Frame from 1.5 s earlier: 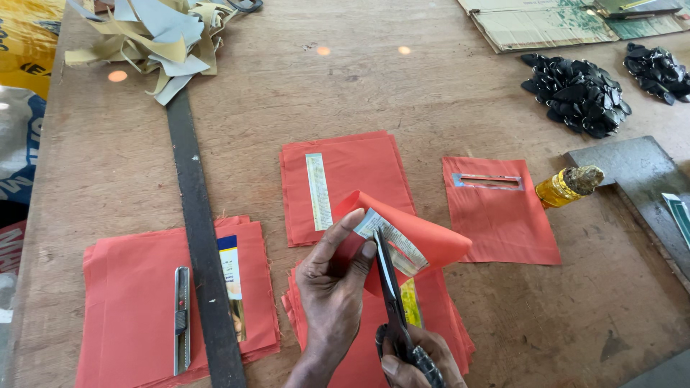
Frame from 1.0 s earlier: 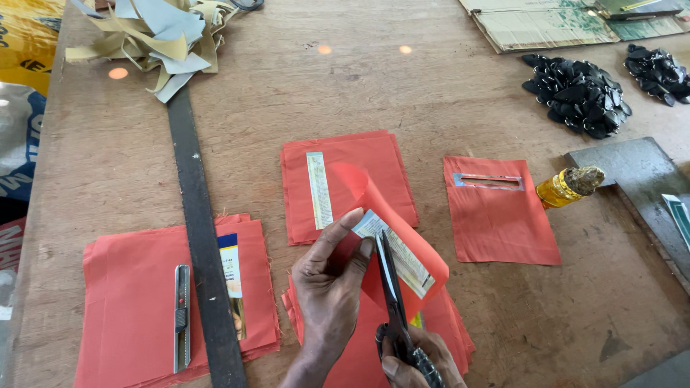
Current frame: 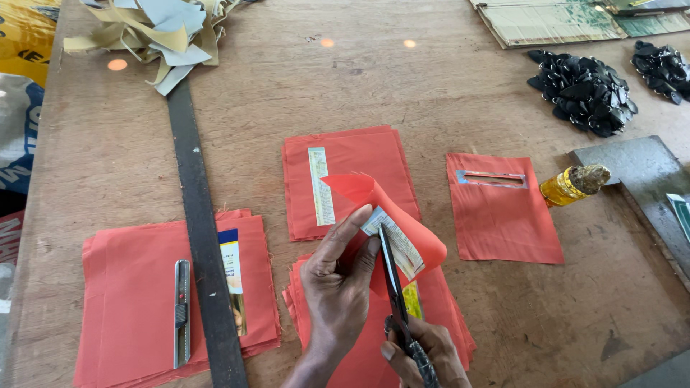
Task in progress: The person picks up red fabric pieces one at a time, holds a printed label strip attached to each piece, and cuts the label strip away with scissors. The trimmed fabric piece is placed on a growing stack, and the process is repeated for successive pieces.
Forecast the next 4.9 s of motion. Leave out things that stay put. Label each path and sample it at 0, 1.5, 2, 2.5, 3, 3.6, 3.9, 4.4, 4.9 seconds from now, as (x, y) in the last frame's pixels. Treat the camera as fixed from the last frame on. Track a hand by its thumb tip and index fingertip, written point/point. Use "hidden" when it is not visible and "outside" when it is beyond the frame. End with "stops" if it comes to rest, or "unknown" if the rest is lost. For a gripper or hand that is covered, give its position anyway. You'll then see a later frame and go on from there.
black scissors: (400, 315) (396, 322) (402, 336) (413, 341) (423, 345) (460, 323) (464, 321) (450, 309) (476, 315)
red fabric piece with white label: (388, 233) (387, 230) (381, 230) (424, 145) (351, 182) stops
red fabric piece with yellow label: (375, 327) (375, 327) (375, 327) (375, 327) (375, 327) (375, 327) (377, 312) (383, 327) (365, 305)
left hand: (375, 245)/(367, 208) (378, 249)/(370, 215) (370, 246)/(364, 207) (421, 162)/(423, 110) (309, 180)/(301, 150) (374, 265)/(378, 258) (375, 277)/(382, 275) (381, 290)/(377, 276) (363, 267)/(369, 252)
right hand: (384, 348)/(396, 350) (377, 350)/(382, 348) (388, 362)/(392, 352) unknown

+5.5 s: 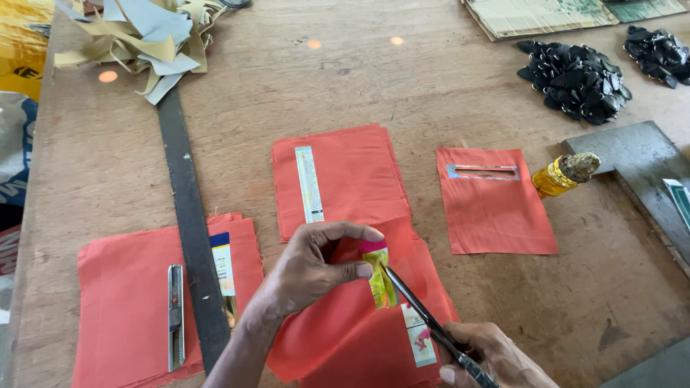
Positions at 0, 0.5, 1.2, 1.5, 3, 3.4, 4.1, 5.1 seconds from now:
black scissors: (438, 329) (444, 328) (448, 323) (450, 323) (454, 320) (449, 318) (413, 317) (408, 313)
red fabric piece with yellow label: (356, 300) (353, 296) (355, 295) (354, 295) (354, 296) (354, 293) (377, 263) (377, 262)
left hand: (369, 269)/(379, 240) (371, 276)/(386, 241) (375, 272)/(391, 237) (373, 272)/(391, 237) (374, 271)/(394, 236) (367, 265)/(389, 238) (377, 251)/(375, 214) (376, 245)/(370, 208)
right hand: (444, 373)/(440, 351) (454, 365)/(450, 327) (455, 361)/(471, 349) (454, 355)/(465, 345) (456, 353)/(485, 344) (456, 357)/(471, 345) (409, 366)/(415, 362) (393, 346)/(397, 343)

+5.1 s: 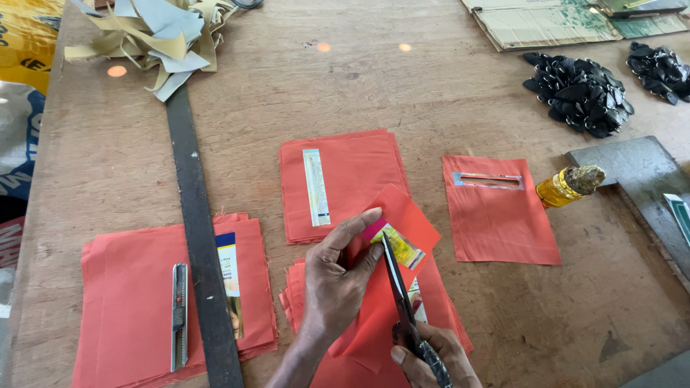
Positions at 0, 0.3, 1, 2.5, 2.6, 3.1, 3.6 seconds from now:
black scissors: (409, 319) (405, 318) (403, 323) (446, 303) (437, 315) (529, 277) (417, 330)
red fabric piece with yellow label: (383, 267) (380, 266) (381, 266) (379, 320) (386, 331) (387, 285) (376, 263)
left hand: (381, 249)/(376, 213) (379, 248)/(375, 213) (379, 248)/(374, 210) (314, 295)/(299, 236) (343, 308)/(330, 252) (343, 253)/(346, 233) (360, 255)/(361, 226)
right hand: (392, 351)/(396, 349) (386, 351)/(392, 352) (388, 359)/(396, 357) (412, 356)/(429, 295) (411, 377)/(406, 331) (513, 325)/(501, 301) (423, 375)/(420, 352)

